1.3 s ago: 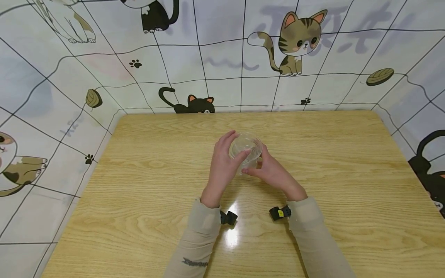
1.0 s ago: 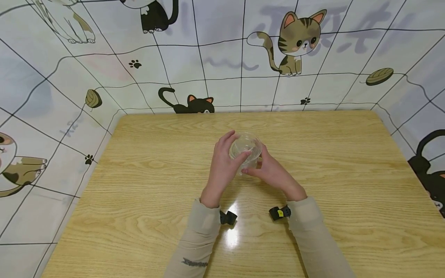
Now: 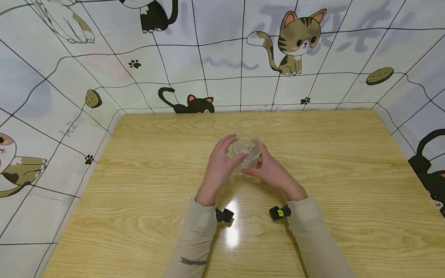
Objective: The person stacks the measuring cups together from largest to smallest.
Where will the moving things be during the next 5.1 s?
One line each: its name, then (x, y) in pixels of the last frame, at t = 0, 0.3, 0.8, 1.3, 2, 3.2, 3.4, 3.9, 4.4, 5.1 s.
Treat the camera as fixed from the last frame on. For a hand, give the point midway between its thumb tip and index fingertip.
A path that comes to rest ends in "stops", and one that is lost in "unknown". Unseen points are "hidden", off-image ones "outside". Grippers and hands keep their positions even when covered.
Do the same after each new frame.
left hand: (246, 145) (246, 146) (246, 146) (246, 148) (246, 150) (247, 152) (246, 153) (245, 154) stops

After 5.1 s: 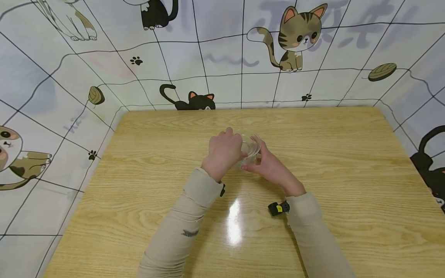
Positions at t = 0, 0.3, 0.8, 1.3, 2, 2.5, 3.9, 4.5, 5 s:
left hand: (244, 153) (245, 153) (245, 153) (244, 152) (244, 150) (247, 141) (241, 134) stops

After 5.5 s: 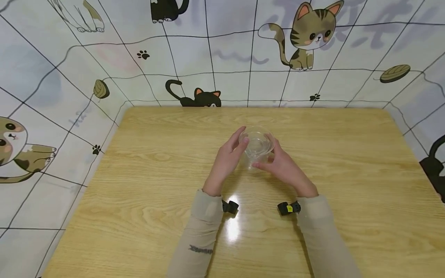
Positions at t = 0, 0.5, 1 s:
right hand: (263, 149) (265, 148) (281, 136)

